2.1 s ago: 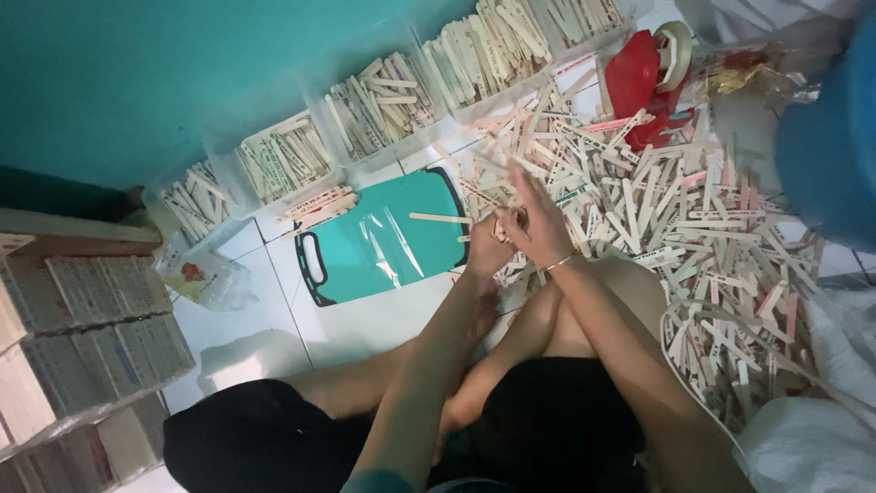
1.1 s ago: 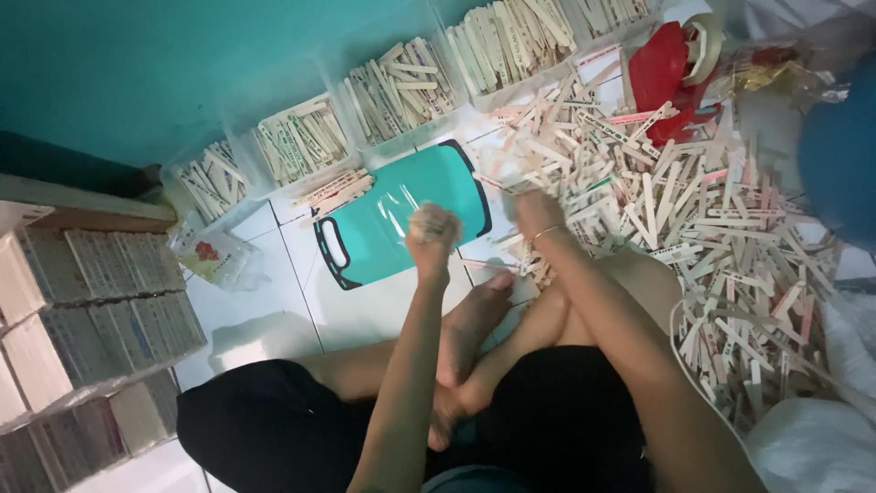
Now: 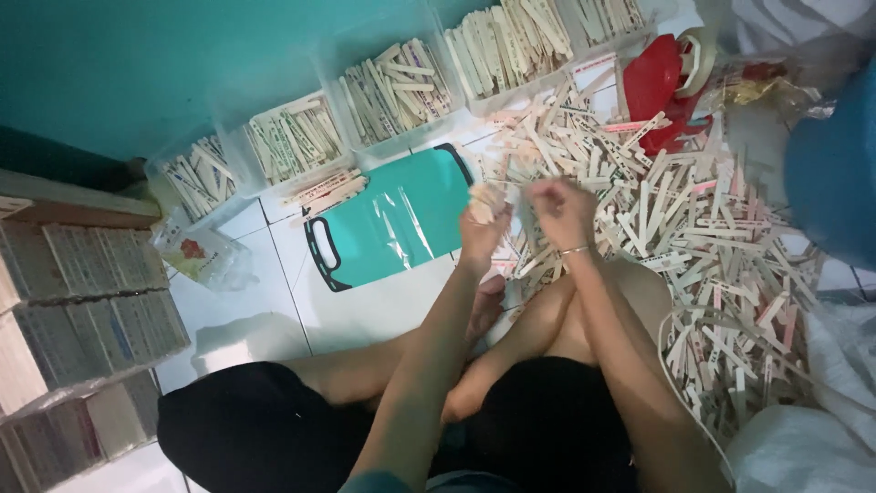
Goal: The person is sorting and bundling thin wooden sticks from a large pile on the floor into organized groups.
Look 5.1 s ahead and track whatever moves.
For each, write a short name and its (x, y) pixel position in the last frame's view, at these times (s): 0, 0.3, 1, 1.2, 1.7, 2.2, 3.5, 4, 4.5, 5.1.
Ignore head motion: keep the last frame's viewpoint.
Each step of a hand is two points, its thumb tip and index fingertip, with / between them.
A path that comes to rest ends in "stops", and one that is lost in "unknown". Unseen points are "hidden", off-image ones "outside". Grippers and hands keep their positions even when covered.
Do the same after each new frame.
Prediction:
bundle of wooden sticks: (485, 203) (495, 218) (429, 261) (416, 275) (411, 286) (412, 282) (415, 272) stops
left hand: (514, 215)/(504, 205) (513, 219)/(507, 207) (444, 248)/(427, 241) (430, 260)/(415, 258) (421, 269)/(410, 263) (423, 273)/(408, 262) (418, 265)/(406, 256) (416, 266)/(404, 256) (422, 265)/(407, 254) (415, 263)/(403, 254)
right hand: (539, 205)/(524, 194) (494, 209)/(490, 175) (452, 260)/(448, 249) (440, 270)/(433, 261) (430, 274)/(426, 269) (436, 268)/(433, 265) (431, 270)/(433, 251) stops

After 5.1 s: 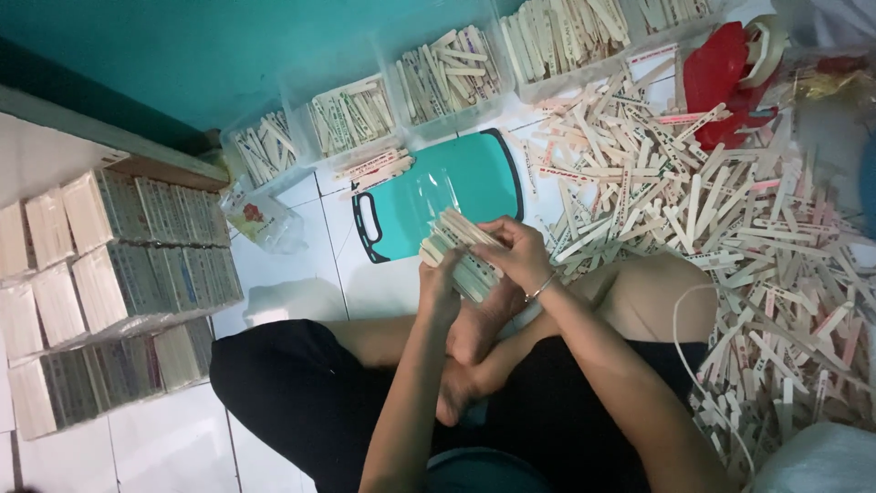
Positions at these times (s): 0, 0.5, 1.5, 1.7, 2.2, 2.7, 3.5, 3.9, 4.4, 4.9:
right hand: (472, 250)/(479, 229) (471, 249)/(483, 226) (475, 246)/(486, 224) (474, 248)/(484, 226) (473, 247)/(484, 226) (470, 264)/(478, 233) (470, 251)/(481, 220) stops

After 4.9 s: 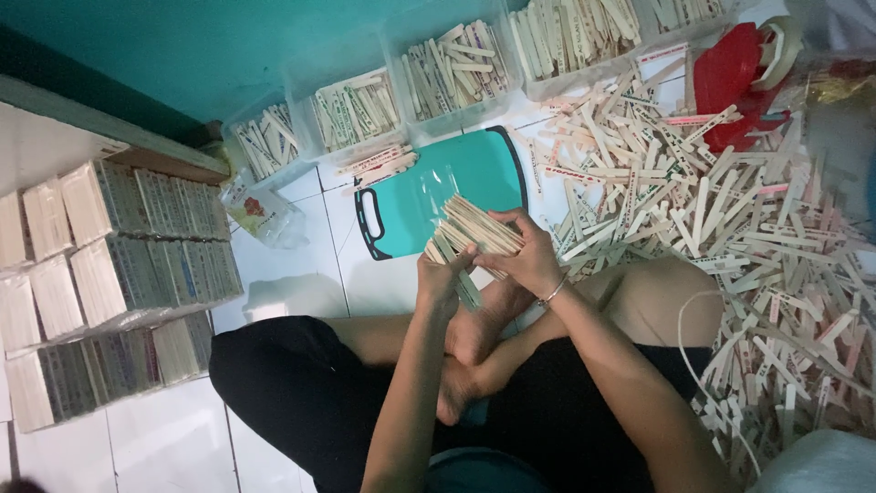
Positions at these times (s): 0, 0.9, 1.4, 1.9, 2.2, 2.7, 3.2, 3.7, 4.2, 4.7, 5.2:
bundle of wooden sticks: (474, 238) (522, 204) (575, 184) (576, 180) (547, 195) (470, 236) (469, 227) (472, 231) (465, 223) (463, 221) (490, 203)
small clear plastic bag: (438, 193) (438, 193) (438, 193) (438, 193) (438, 193) (438, 193) (438, 193) (438, 193) (438, 193) (438, 193) (424, 229)
left hand: (475, 241)/(463, 237) (510, 221)/(502, 226) (546, 211)/(536, 202) (549, 205)/(544, 197) (532, 204)/(525, 191) (451, 210)/(457, 214) (452, 207)/(456, 211) (457, 206)/(459, 213) (451, 202)/(458, 214) (450, 263)/(435, 223) (432, 268)/(442, 262)
right hand: (469, 264)/(488, 215) (512, 234)/(542, 190) (558, 212)/(606, 176) (554, 215)/(599, 173) (535, 233)/(563, 182) (473, 256)/(469, 209) (482, 220)/(470, 203) (477, 227)/(480, 210) (472, 243)/(469, 204) (474, 245)/(467, 203) (496, 233)/(496, 186)

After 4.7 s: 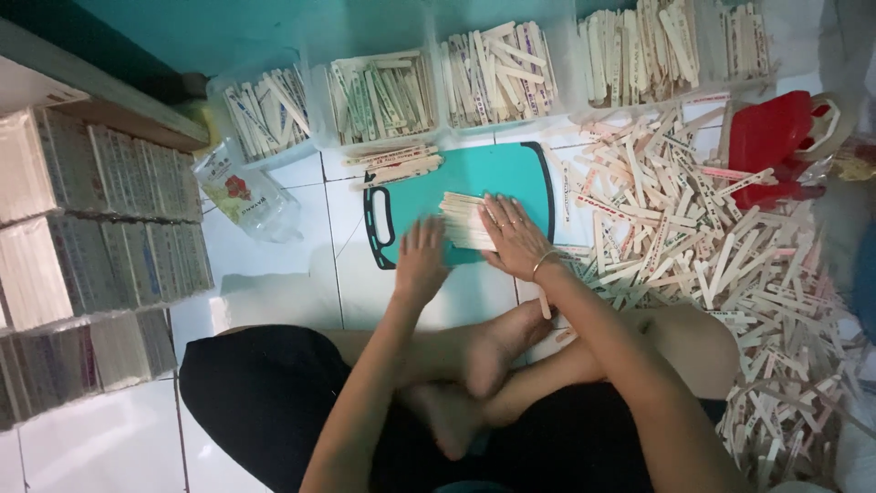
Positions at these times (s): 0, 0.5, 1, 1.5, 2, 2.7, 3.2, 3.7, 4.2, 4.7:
bundle of wooden sticks: (471, 222) (502, 205) (502, 207) (506, 202) (486, 266) (492, 259) (478, 243) (467, 240) stops
small clear plastic bag: (454, 230) (449, 238) (413, 217) (430, 211) (436, 207) (424, 217) (419, 233) (416, 238) (426, 234) (440, 238)
left hand: (451, 266)/(438, 220) (432, 271)/(444, 266) (424, 259)/(426, 258) (429, 248)/(434, 236) (448, 242)/(450, 243) (452, 254)/(450, 240) (443, 262)/(450, 244) (439, 268)/(442, 233) (441, 254)/(447, 222) (455, 259)/(462, 224)
right hand: (480, 249)/(479, 204) (503, 238)/(513, 189) (507, 238)/(513, 191) (512, 237)/(517, 190) (503, 296)/(490, 246) (503, 289)/(495, 241) (487, 268)/(481, 227) (481, 264)/(471, 223) (485, 259)/(471, 222) (475, 260)/(468, 213)

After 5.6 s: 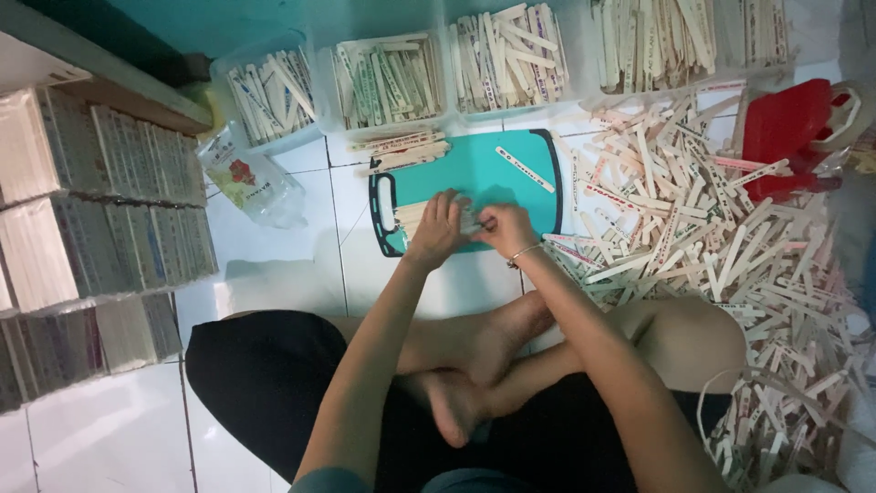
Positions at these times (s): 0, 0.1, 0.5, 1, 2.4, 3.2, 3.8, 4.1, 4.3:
single wooden stick: hidden hidden hidden hidden hidden (472, 162) (499, 223) (462, 233) hidden
left hand: (473, 241)/(458, 206) (473, 237)/(461, 204) (467, 235)/(458, 194) (459, 225)/(457, 194) (478, 241)/(454, 188) (476, 244)/(456, 192) (466, 236)/(447, 191) stops
right hand: (473, 239)/(479, 223) (478, 234)/(483, 227) (491, 221)/(492, 219) (481, 207)/(484, 193) (479, 191)/(475, 179) (489, 181)/(490, 178) (538, 214)/(529, 213) (478, 233)/(471, 218) (464, 175)/(456, 172)

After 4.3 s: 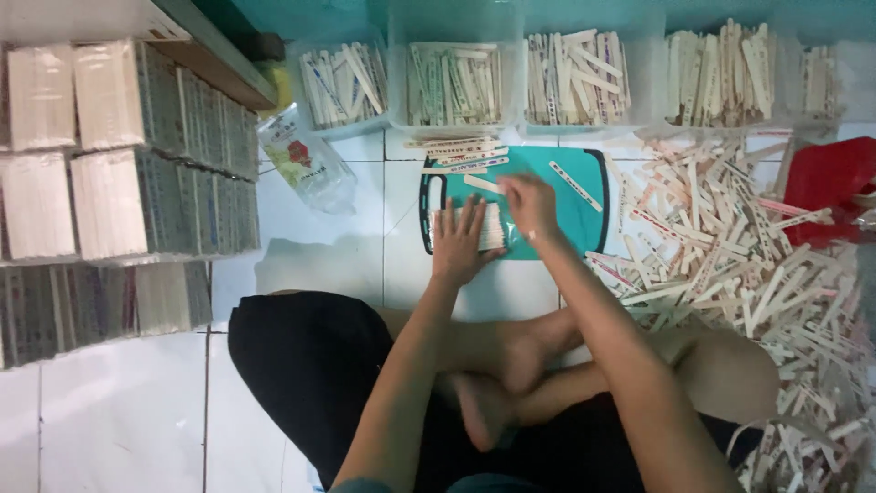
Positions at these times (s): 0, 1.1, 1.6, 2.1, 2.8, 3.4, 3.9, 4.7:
bundle of wooden sticks: (469, 229) (476, 238) (475, 243) (492, 288) (486, 328) (495, 223) (514, 216) (496, 228)
small clear plastic bag: (476, 229) (485, 240) (484, 244) (496, 288) (490, 329) (498, 225) (517, 219) (504, 229)
left hand: (504, 254)/(484, 202) (500, 271)/(493, 212) (502, 273)/(496, 216) (508, 292)/(493, 283) (489, 328)/(490, 326) (510, 247)/(508, 236) (513, 230)/(514, 206) (509, 243)/(517, 216)
right hand: (503, 191)/(495, 187) (525, 227)/(524, 226) (529, 228)/(538, 210) (525, 297)/(523, 292) (545, 313)/(546, 307) (591, 259)/(590, 251) (621, 241)/(609, 234) (605, 233)/(603, 232)

